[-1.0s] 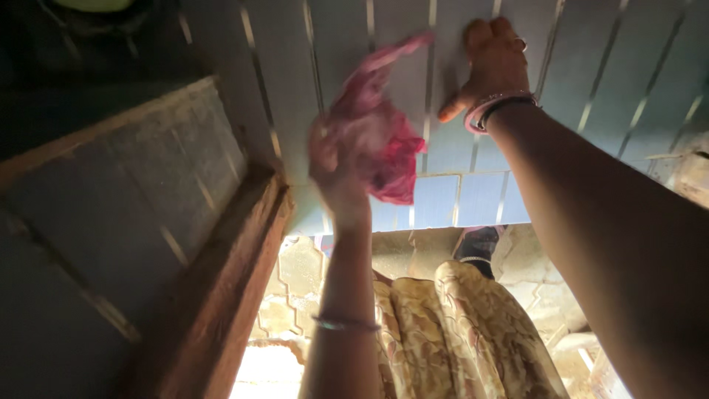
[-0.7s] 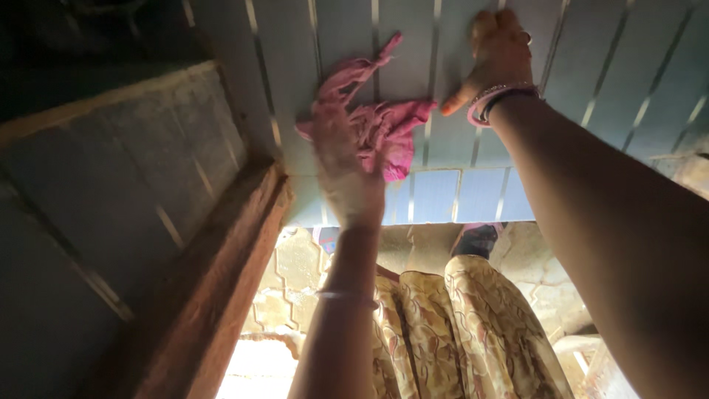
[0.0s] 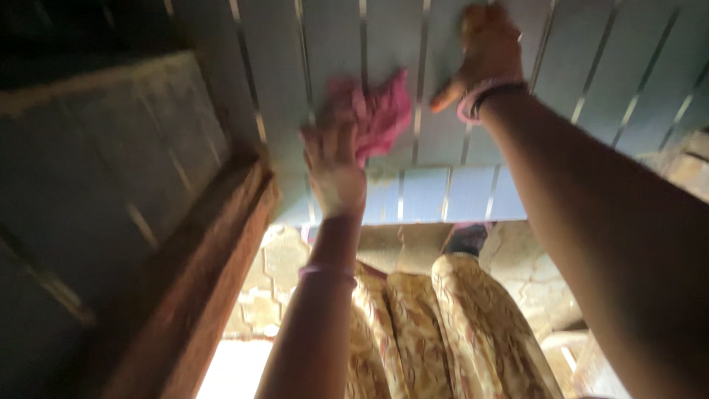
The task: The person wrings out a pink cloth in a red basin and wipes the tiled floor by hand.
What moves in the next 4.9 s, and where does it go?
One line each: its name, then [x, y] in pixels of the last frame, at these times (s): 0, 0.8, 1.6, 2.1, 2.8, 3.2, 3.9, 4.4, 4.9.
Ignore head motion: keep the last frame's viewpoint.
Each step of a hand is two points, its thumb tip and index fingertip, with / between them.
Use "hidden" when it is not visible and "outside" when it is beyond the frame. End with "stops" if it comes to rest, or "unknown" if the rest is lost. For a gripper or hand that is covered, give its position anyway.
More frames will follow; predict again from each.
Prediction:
pink cloth: [366, 116] [366, 117] outside outside outside outside [293, 85] [286, 85] [281, 112]
left hand: [365, 153]/[352, 123] [347, 122]/[339, 109] outside outside outside outside [297, 62]/[306, 56] [283, 67]/[285, 61] [269, 93]/[276, 100]
right hand: [435, 105]/[467, 37] [438, 97]/[470, 20] [436, 98]/[467, 33] [434, 98]/[466, 28] [430, 106]/[462, 36] [434, 109]/[463, 35] [430, 107]/[464, 34] [429, 99]/[457, 27] [424, 106]/[455, 43]

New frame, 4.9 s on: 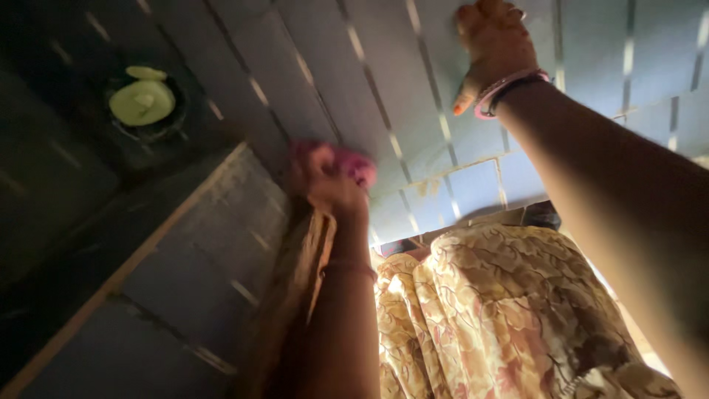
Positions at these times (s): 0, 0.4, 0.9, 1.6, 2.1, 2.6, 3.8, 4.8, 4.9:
pink cloth: [336, 165] [349, 192] [353, 199] [344, 73] [342, 84] [261, 39] [240, 97] [215, 76] [234, 94]
left hand: [321, 157]/[328, 160] [330, 186]/[329, 177] [334, 187]/[335, 181] [368, 158]/[300, 144] [377, 186]/[305, 141] [370, 174]/[299, 137] [342, 168]/[296, 140] [353, 167]/[309, 135] [355, 168]/[310, 137]
right hand: [456, 108]/[464, 38] [451, 109]/[461, 43] [449, 116]/[457, 47] [445, 106]/[448, 30] [357, 111]/[313, 58] [221, 50]/[198, 7] [258, 105]/[213, 100] [207, 126]/[186, 111] [215, 125]/[204, 116]

